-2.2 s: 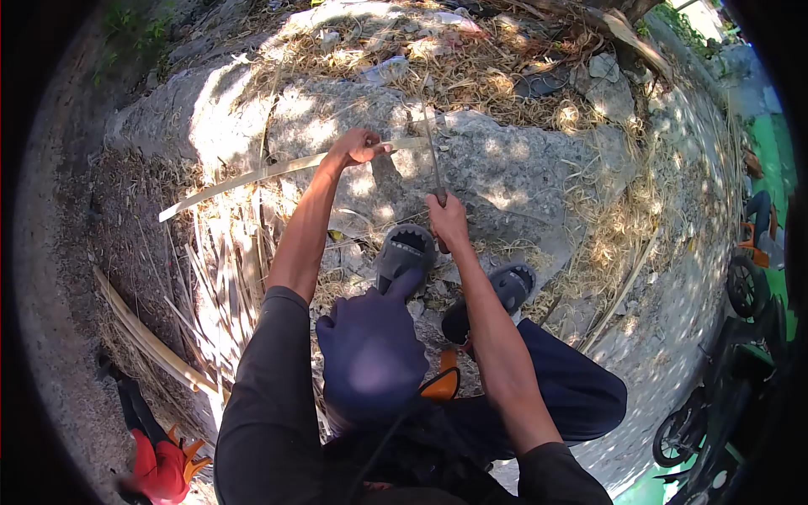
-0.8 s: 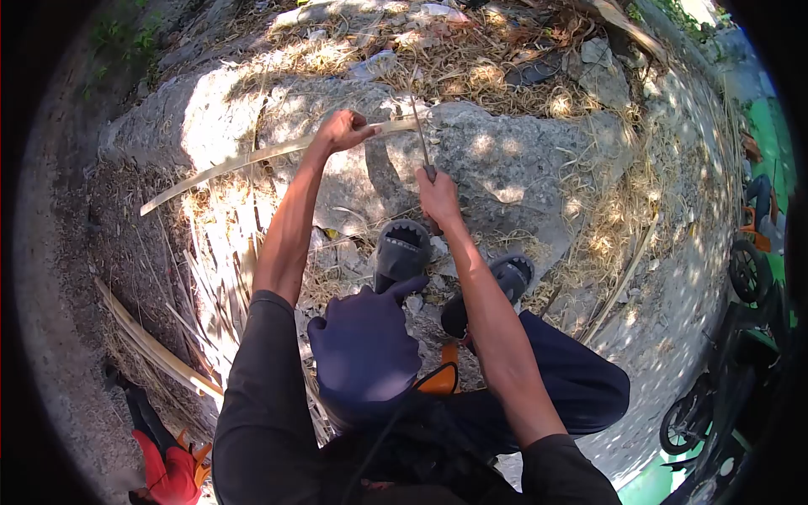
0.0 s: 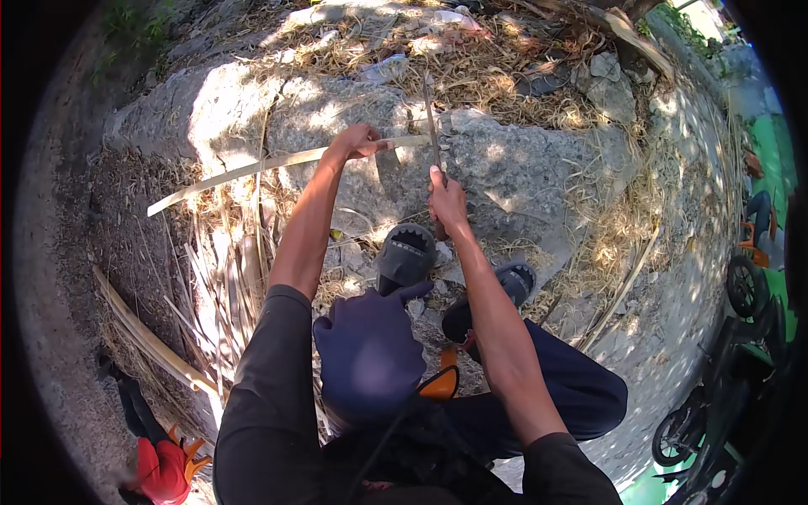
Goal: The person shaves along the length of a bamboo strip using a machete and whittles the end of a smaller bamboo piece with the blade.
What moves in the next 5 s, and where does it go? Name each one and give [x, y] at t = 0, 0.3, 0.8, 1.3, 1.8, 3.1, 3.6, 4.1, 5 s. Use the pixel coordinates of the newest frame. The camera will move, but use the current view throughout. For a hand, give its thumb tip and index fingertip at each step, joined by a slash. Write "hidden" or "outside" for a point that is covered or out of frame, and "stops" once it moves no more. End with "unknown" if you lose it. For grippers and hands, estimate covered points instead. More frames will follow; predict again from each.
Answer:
long pale bamboo strip: [287, 160] [286, 156] [287, 158] [289, 158] [283, 155] [278, 151] [275, 151] [267, 139] [270, 140]
right hand: [432, 168]/[433, 192] [433, 165]/[433, 190] [429, 166]/[431, 189] [428, 164]/[426, 182] [429, 158]/[430, 182] [428, 153]/[430, 175] stops

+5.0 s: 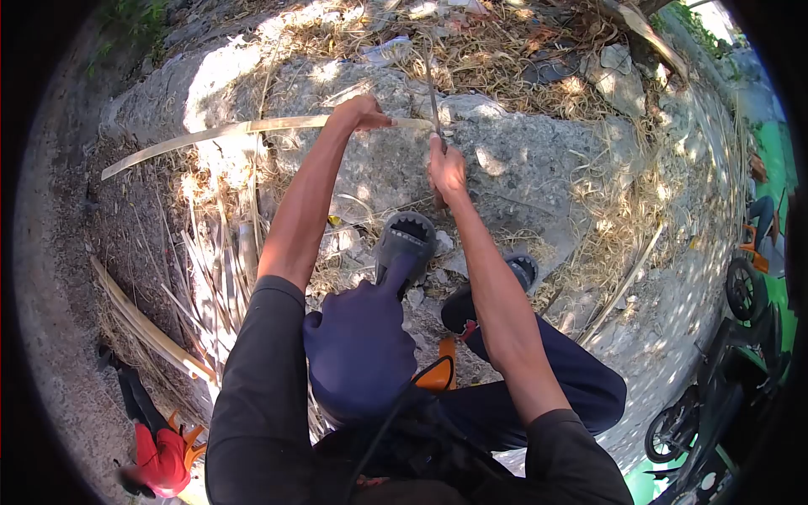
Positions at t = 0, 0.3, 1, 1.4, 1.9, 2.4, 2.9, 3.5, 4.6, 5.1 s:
long pale bamboo strip: [265, 125] [264, 124] [265, 124] [284, 137] [288, 139] [289, 148] [291, 153] [294, 155] [297, 157] [295, 165]
left hand: [395, 123]/[374, 121] [395, 127]/[375, 123] [394, 125]/[374, 123] [395, 131]/[381, 121] [389, 132]/[379, 124] [386, 134]/[378, 128] [387, 137]/[377, 133] stops

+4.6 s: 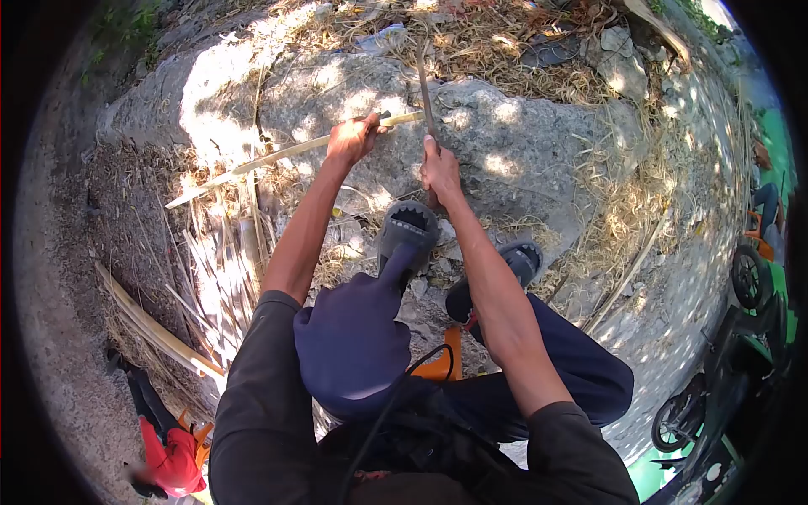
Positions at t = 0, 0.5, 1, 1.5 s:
long pale bamboo strip: [293, 150] [291, 159] [277, 152] [265, 150]

